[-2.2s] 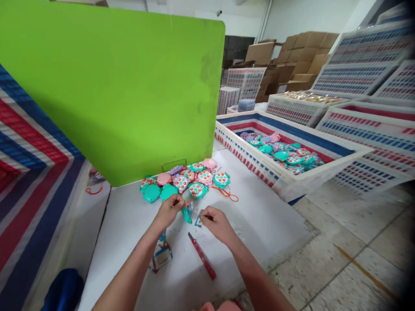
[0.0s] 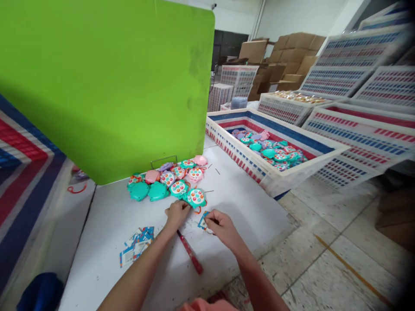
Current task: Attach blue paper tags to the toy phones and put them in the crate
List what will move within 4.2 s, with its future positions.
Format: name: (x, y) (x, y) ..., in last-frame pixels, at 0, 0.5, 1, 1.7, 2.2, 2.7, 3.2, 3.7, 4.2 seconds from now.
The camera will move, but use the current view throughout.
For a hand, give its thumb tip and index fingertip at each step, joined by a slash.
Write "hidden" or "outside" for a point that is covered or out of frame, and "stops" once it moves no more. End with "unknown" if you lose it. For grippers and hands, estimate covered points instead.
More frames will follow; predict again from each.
teal toy phone: (196, 198) (192, 201) (192, 209) (190, 211) (192, 204) (190, 211) (180, 225) (179, 226) (184, 232)
blue paper tag: (204, 221) (203, 212) (197, 215) hidden hidden hidden hidden hidden hidden
left hand: (188, 205)/(189, 208) (189, 199)/(188, 202) (190, 201)/(189, 204) (192, 199)/(194, 196) (192, 218)/(201, 215) (182, 207)/(185, 201) (178, 210)/(175, 208) (180, 215)/(177, 214) (180, 215)/(177, 216)
right hand: (206, 220)/(207, 224) (206, 208)/(204, 211) (201, 209)/(200, 210) (192, 205)/(191, 205) (191, 204)/(192, 207) (191, 207)/(189, 208) (184, 210)/(181, 215) (185, 215)/(182, 218) (183, 212)/(183, 219)

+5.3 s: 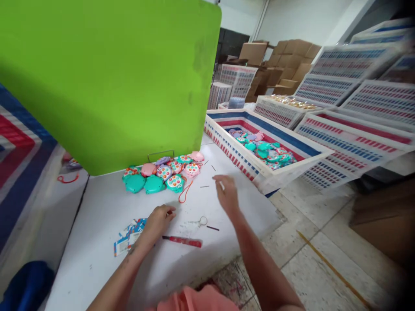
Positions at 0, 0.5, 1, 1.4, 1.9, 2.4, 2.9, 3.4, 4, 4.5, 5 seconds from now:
teal toy phone: (154, 184) (154, 184) (154, 184) (154, 184) (154, 184) (154, 184) (154, 184) (154, 184) (154, 183) (164, 201) (156, 218)
blue paper tag: hidden hidden hidden hidden (145, 240) (152, 235) (159, 229) (159, 239) (178, 221) (191, 200) (179, 225)
left hand: (174, 213)/(176, 210) (177, 225)/(178, 225) (174, 223)/(174, 226) (152, 235)/(152, 237) (145, 248)/(142, 243) (157, 237)/(157, 235) (154, 240)/(166, 227) (156, 234)/(158, 239) (161, 196)/(158, 185) (162, 195)/(162, 191) (154, 223)/(157, 209)
right hand: (221, 180)/(214, 178) (187, 218)/(180, 215) (182, 225)/(181, 227) (182, 211)/(183, 212) (167, 223)/(163, 223) (162, 233)/(157, 234) (167, 228)/(161, 225) (161, 231)/(156, 226) (177, 219)/(179, 223) (192, 199)/(192, 203) (180, 218)/(181, 226)

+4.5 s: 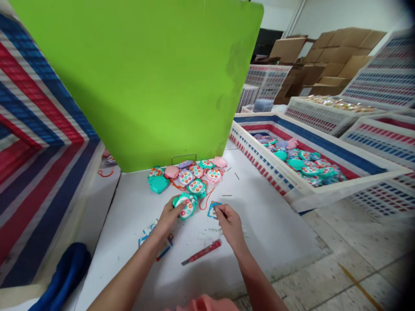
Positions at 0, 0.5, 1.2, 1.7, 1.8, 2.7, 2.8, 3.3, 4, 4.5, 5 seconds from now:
teal toy phone: (185, 206) (179, 223) (188, 230) (189, 233) (190, 233) (192, 220) (192, 221) (187, 228) (185, 229) (190, 238) (313, 140)
blue paper tag: (214, 210) (202, 235) (200, 239) (200, 238) (201, 238) hidden hidden hidden hidden (186, 242) hidden
left hand: (185, 200)/(185, 195) (178, 228)/(181, 214) (183, 236)/(193, 221) (177, 239)/(197, 229) (175, 240)/(198, 230) (203, 252)/(211, 249) (200, 248)/(208, 248) (185, 228)/(183, 225) (184, 230)/(183, 228) (185, 232)/(187, 225) (190, 239)/(192, 237)
right hand: (216, 209)/(215, 213) (203, 228)/(204, 236) (202, 229)/(202, 236) (199, 227)/(194, 225) (199, 226)/(196, 227) (196, 221)/(197, 225) (196, 223)/(196, 227) (192, 229)/(188, 231) (189, 231)/(186, 233) (196, 223)/(194, 227) (303, 156)/(301, 150)

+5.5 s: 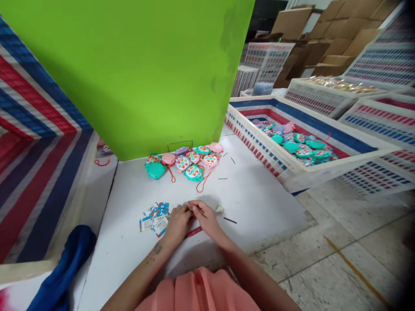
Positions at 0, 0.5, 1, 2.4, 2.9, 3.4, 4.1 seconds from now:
teal toy phone: (156, 170) (156, 170) (156, 170) (156, 170) (156, 170) (155, 168) (193, 221)
blue paper tag: hidden hidden (161, 225) (176, 221) (178, 226) (186, 216) (197, 194)
left hand: (192, 217)/(195, 215) (162, 208)/(163, 212) (160, 231)/(158, 224) (175, 218)/(175, 218) (172, 212)/(175, 216) (159, 168)/(152, 169) (193, 219)/(193, 210)
right hand: (194, 206)/(188, 204) (194, 205)/(193, 206) (188, 206)/(186, 206) (177, 218)/(183, 213) (178, 218)/(178, 221) (187, 210)/(189, 214) (198, 196)/(196, 196)

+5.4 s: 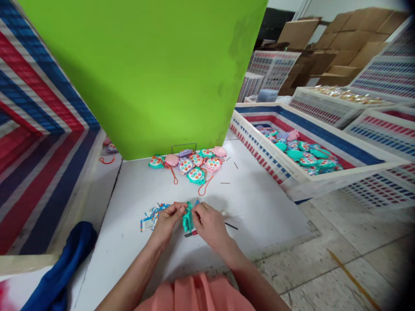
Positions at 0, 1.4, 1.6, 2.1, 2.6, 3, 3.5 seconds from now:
teal toy phone: (188, 219) (188, 207) (187, 207) (186, 207) (185, 207) (189, 218) (187, 230)
left hand: (185, 208)/(187, 206) (196, 225)/(205, 223) (196, 225)/(202, 222) (196, 225)/(199, 224) (195, 224)/(200, 222) (191, 219)/(193, 221) (181, 210)/(182, 209)
right hand: (195, 212)/(194, 217) (193, 205)/(193, 207) (192, 205)/(194, 208) (193, 205)/(193, 207) (191, 205)/(192, 207) (190, 207)/(190, 208) (188, 210)/(185, 214)

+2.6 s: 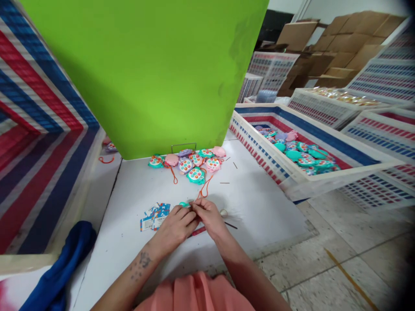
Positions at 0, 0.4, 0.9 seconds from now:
teal toy phone: (185, 206) (190, 217) (188, 229)
left hand: (195, 224)/(200, 221) (191, 218)/(193, 220) (181, 209)/(183, 209)
right hand: (192, 205)/(192, 207) (190, 206)/(190, 207) (188, 209)/(185, 213)

